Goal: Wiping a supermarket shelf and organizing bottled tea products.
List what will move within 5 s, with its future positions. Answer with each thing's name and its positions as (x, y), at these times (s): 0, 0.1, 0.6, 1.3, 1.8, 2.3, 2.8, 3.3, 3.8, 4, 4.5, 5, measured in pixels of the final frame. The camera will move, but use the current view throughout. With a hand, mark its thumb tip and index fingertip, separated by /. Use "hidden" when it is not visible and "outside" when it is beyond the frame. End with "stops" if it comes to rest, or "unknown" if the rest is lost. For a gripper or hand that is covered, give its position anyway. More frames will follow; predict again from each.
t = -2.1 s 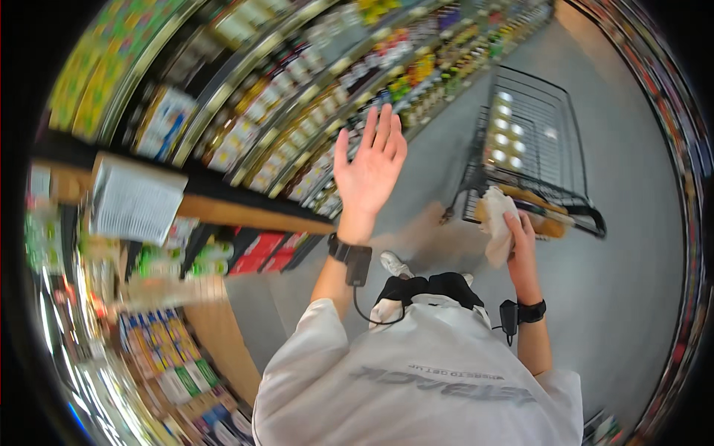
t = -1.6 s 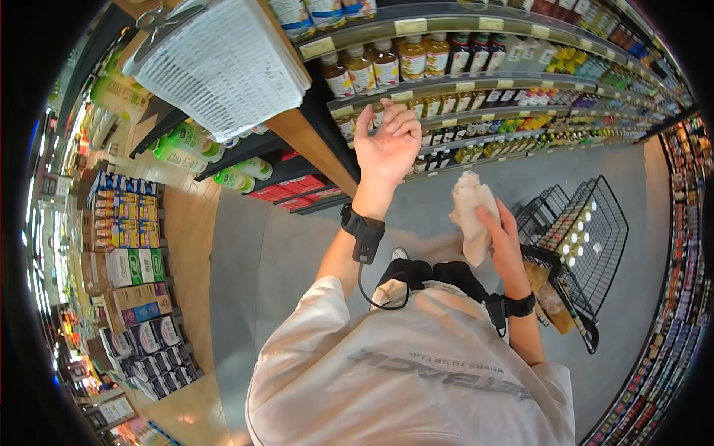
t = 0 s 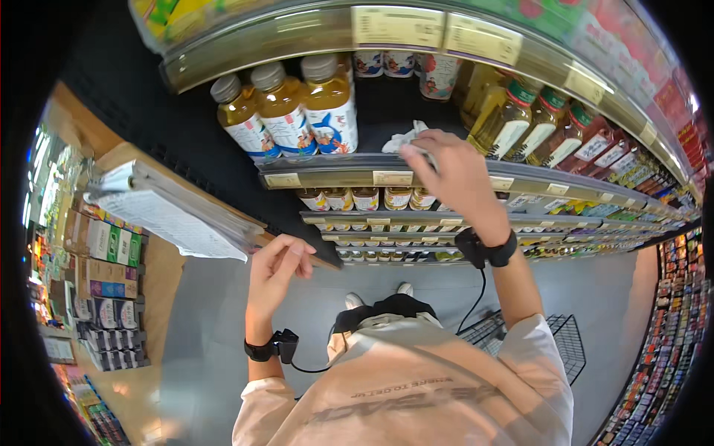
white cleaning cloth: (406, 140) (399, 133) (407, 140) (430, 121) (423, 128) (415, 144) (382, 139) (394, 110) (387, 117) (401, 118) (405, 125) (405, 117)
left hand: (299, 245)/(311, 252) (293, 249)/(304, 256) (297, 241)/(308, 249) (316, 224)/(324, 236) (303, 224)/(313, 234) (307, 221)/(317, 231) (315, 219)/(323, 227) (295, 227)/(304, 234) (306, 225)/(315, 233) (314, 237)/(323, 245) (315, 246)/(323, 253) (327, 237)/(334, 244)
right hand: (406, 155)/(416, 148) (409, 133)/(413, 136) (412, 153)/(419, 150) (412, 135)/(437, 132) (424, 137)/(437, 143) (420, 135)/(430, 146) (390, 148)/(397, 151) (383, 106)/(381, 101) (392, 128)/(394, 129) (387, 109)/(385, 103) (382, 112)/(378, 105) (402, 125)/(412, 127)

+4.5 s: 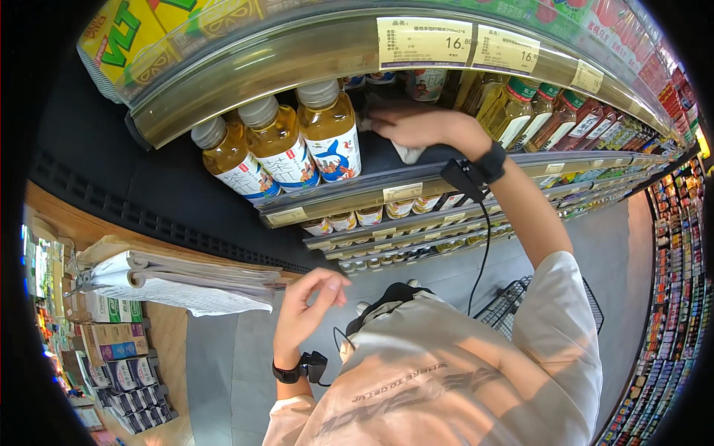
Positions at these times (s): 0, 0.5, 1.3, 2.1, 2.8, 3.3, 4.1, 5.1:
white cleaning cloth: (396, 136) (396, 128) (426, 142) (384, 125) (398, 151) (400, 158) (395, 155) (388, 148)
left hand: (336, 282)/(345, 286) (347, 270)/(355, 275) unknown
right hand: (371, 127)/(363, 119) (398, 138)/(404, 137) (409, 158)/(439, 161) (372, 148)/(380, 124) (369, 135)/(364, 116) (374, 140)/(371, 132) (372, 139)/(359, 122) (371, 130)/(347, 110)

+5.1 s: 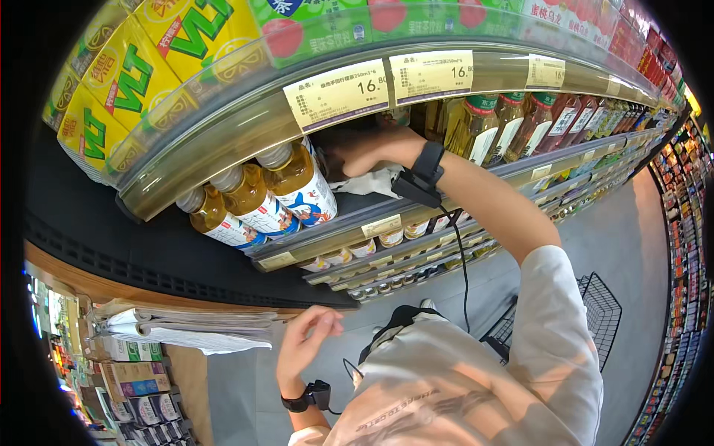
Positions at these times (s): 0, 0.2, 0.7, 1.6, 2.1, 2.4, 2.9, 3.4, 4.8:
white cleaning cloth: (368, 181) (373, 191) (382, 169) (375, 187) (379, 164) (408, 178) (402, 161) (398, 152) (391, 176)
left hand: (330, 318)/(338, 319) (330, 319)/(339, 319) (335, 318)/(343, 320) (378, 316)/(370, 284) (414, 183)/(386, 166) (430, 195)/(406, 187) (430, 171)/(407, 171) (426, 158)/(396, 149) (413, 191)/(398, 179)
right hand: (348, 166)/(324, 150) (357, 183)/(346, 175) (363, 193)/(367, 180) (429, 286)/(417, 269) (504, 293)/(495, 285) (521, 283)/(513, 278) (514, 282)/(506, 276) (496, 291)/(487, 285) (499, 293)/(490, 288)

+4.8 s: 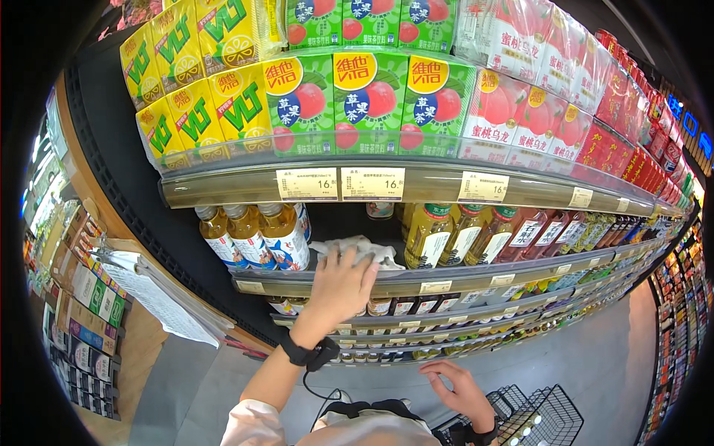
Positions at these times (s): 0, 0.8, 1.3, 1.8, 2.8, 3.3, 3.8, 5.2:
white cleaning cloth: (359, 252) (361, 253) (374, 242) (358, 245) (378, 238) (382, 268) outside hidden
black wire shopping cart: (530, 418) (530, 418) (530, 418) (530, 418) (530, 418) (530, 418) (530, 418) outside
left hand: (375, 269)/(368, 257) (382, 267)/(377, 261) (389, 253)/(387, 246) (369, 252)/(358, 241) (387, 248)/(384, 234) (372, 260)/(379, 254) outside outside
right hand: (431, 378)/(424, 371) (427, 377)/(420, 370) (430, 384)/(422, 377) (443, 392)/(437, 386) (469, 410)/(464, 405) outside outside outside

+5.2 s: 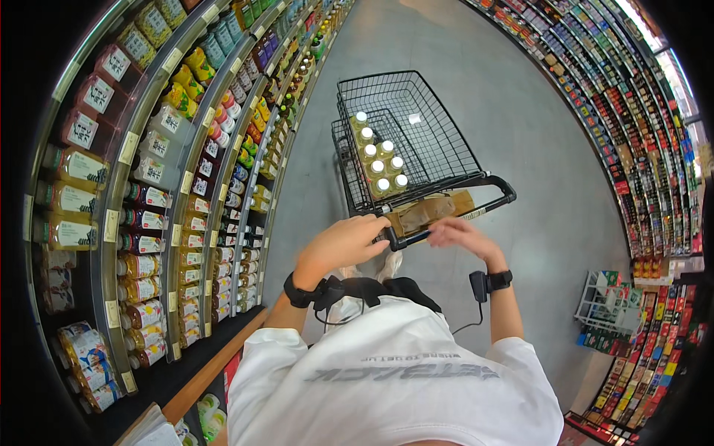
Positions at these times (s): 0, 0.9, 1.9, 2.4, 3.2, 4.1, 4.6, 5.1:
black wire shopping cart: (407, 151) (389, 142) stops
white-capped pale tea bottle: (386, 153) (386, 154) (311, 218) (173, 320) (73, 300) (75, 291) (74, 286) hidden
left hand: (386, 246)/(386, 228) (344, 252)/(331, 236) (291, 287)/(263, 249) (196, 324)/(153, 309) (78, 287)/(65, 313) (71, 280)/(64, 294) (70, 279)/(68, 296) (63, 300)/(66, 303)
right hand: (440, 227)/(431, 228) (380, 152)/(383, 143) (344, 200)/(326, 176) (198, 286)/(179, 271) (211, 167)/(206, 173) (194, 177)/(190, 184) (202, 161)/(199, 168) (322, 79)/(317, 83)

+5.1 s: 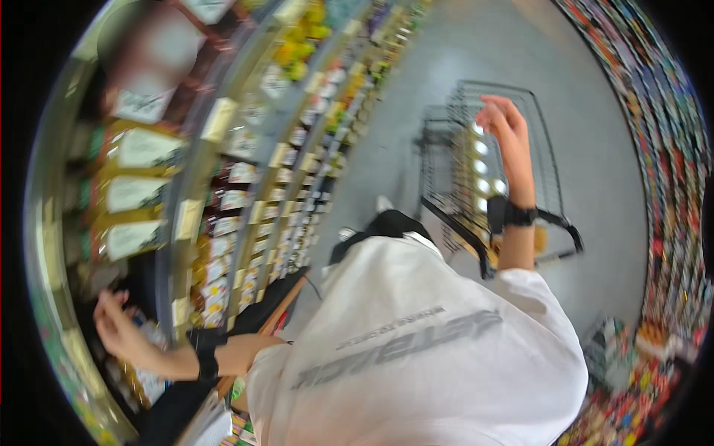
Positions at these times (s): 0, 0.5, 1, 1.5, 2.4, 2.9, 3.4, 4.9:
white-capped pale tea bottle: (498, 188) (499, 193) (503, 194) (519, 135) (214, 296) (122, 304) (125, 291) (122, 284)
left hand: (109, 288)/(110, 285) (438, 324)/(480, 331) (404, 339)/(435, 382) (340, 196)/(324, 182) (229, 328)/(158, 295) (132, 299)/(103, 315) (119, 292)/(91, 303) (111, 290)/(96, 295)
right hand: (494, 111)/(484, 109) (496, 181)/(504, 183) (504, 189)/(513, 186) (536, 132)/(546, 137) (232, 216)/(240, 200) (234, 184)/(246, 204) (258, 162)/(267, 186) (272, 143)/(279, 175)

